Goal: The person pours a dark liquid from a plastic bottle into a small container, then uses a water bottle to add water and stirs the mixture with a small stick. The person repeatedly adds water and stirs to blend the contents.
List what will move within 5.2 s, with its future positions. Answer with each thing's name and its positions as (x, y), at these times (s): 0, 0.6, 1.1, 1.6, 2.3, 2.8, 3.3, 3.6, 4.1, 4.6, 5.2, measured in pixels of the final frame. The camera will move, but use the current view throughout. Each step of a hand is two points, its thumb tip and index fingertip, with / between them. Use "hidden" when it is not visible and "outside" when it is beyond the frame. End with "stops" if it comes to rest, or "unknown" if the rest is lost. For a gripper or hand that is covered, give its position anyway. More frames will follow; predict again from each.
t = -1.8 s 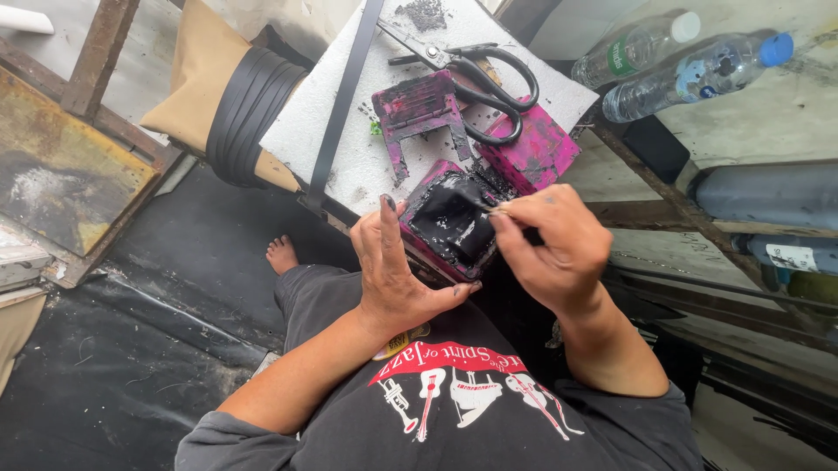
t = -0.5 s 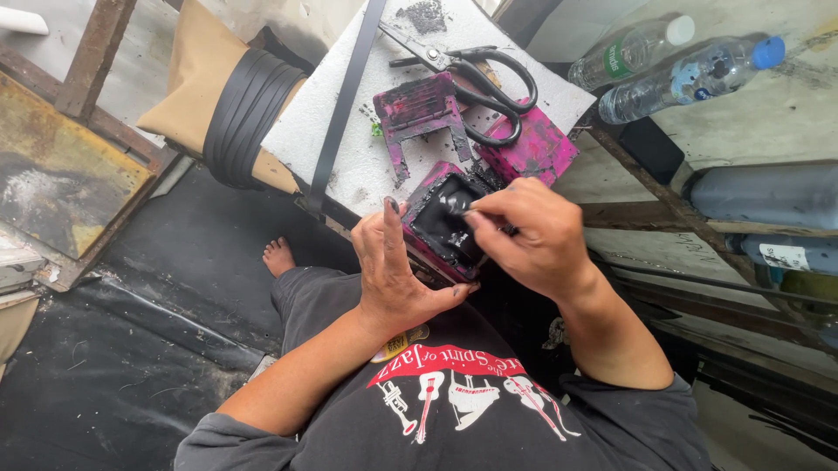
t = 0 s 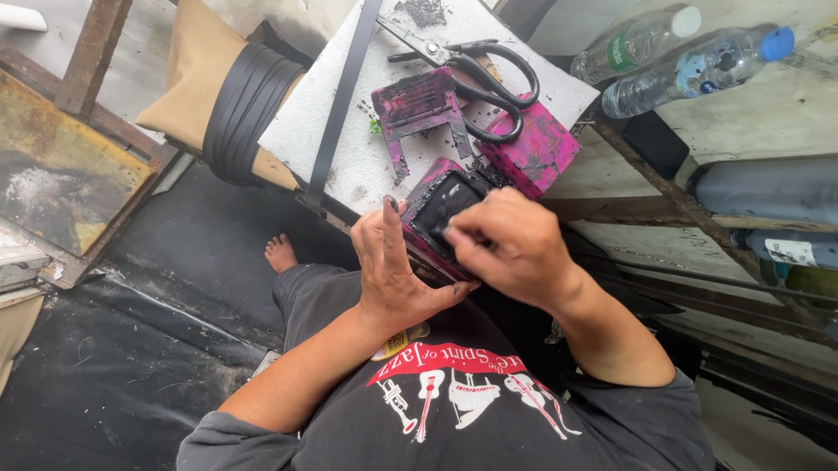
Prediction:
small flat metal stirring stick: (445, 237) (445, 225) (454, 234) (476, 216) (478, 211) (495, 229) (478, 217) (465, 209) (460, 186) (443, 216) (488, 192)
right hand: (457, 222)/(457, 226) (460, 215)/(459, 216) (467, 224)/(468, 229) (479, 220)/(479, 224) (494, 211)/(492, 210) (513, 230)/(517, 231) (497, 214)/(495, 214) (481, 203)/(480, 205) (471, 189)/(467, 189) (463, 210)/(455, 211) (508, 190)/(506, 190)

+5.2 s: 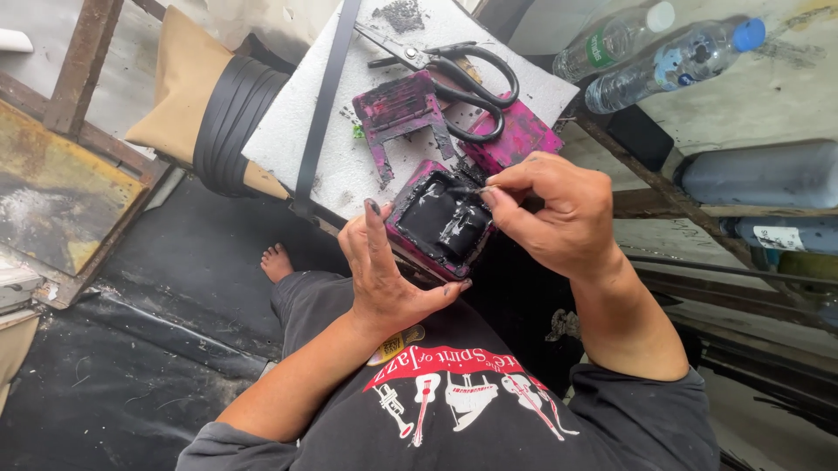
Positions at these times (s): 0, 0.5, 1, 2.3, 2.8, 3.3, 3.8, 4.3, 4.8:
small flat metal stirring stick: (471, 191) (466, 198) (447, 209) (447, 255) (498, 187) (449, 270) (419, 277) (462, 253) (425, 260)
left hand: (467, 280)/(366, 202) (472, 281)/(362, 200) (474, 284)/(358, 195) (466, 278)/(366, 204) (468, 283)/(369, 207) (461, 276)/(365, 208) (446, 259)/(366, 208) (464, 279)/(365, 204) (434, 277)/(351, 212)
right hand: (490, 188)/(489, 188) (484, 190)/(483, 192) (461, 195)/(460, 199) (458, 285)/(456, 278) (533, 190)/(539, 175) (448, 286)/(448, 276) (425, 327)/(414, 318) (462, 289)/(463, 289) (415, 303)/(409, 284)

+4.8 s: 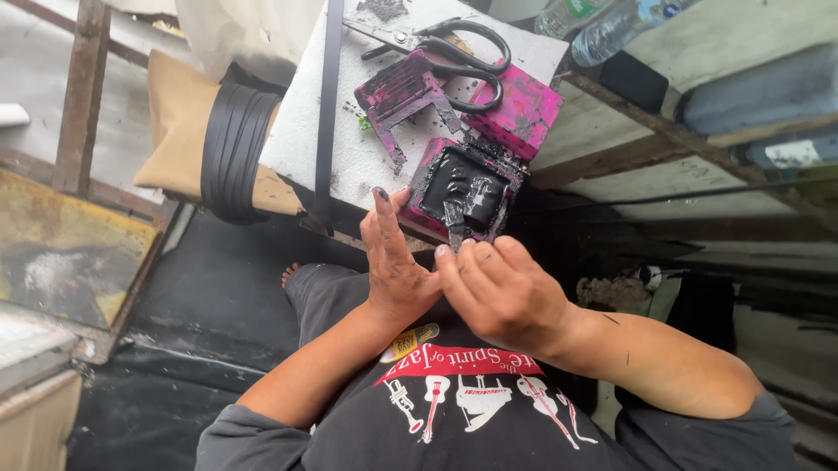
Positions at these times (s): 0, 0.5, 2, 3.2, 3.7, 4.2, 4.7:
small flat metal stirring stick: (456, 228) (450, 242) (484, 214) (516, 158) (493, 141) (494, 180) (495, 144)
left hand: (464, 247)/(375, 196) (419, 279)/(379, 186) (417, 267)/(375, 179) stops
right hand: (453, 270)/(444, 254) (450, 275)/(438, 269) (501, 219)/(500, 221) (535, 168)/(545, 154) (503, 153)/(509, 136) (506, 176)/(491, 186) (516, 150)/(520, 136)

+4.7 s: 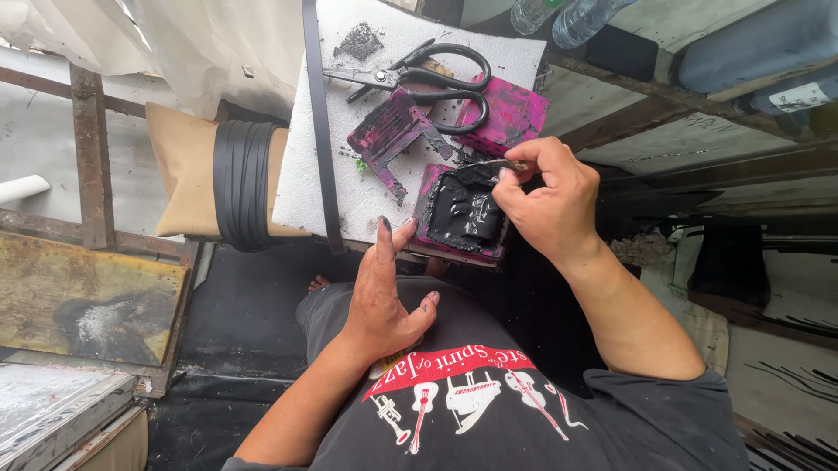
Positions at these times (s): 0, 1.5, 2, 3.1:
small flat metal stirring stick: (488, 167) (465, 265) (487, 259) (575, 150)
right hand: (510, 169)/(511, 157) (472, 298)/(469, 302) (513, 268)/(505, 275) (597, 164)/(604, 153)

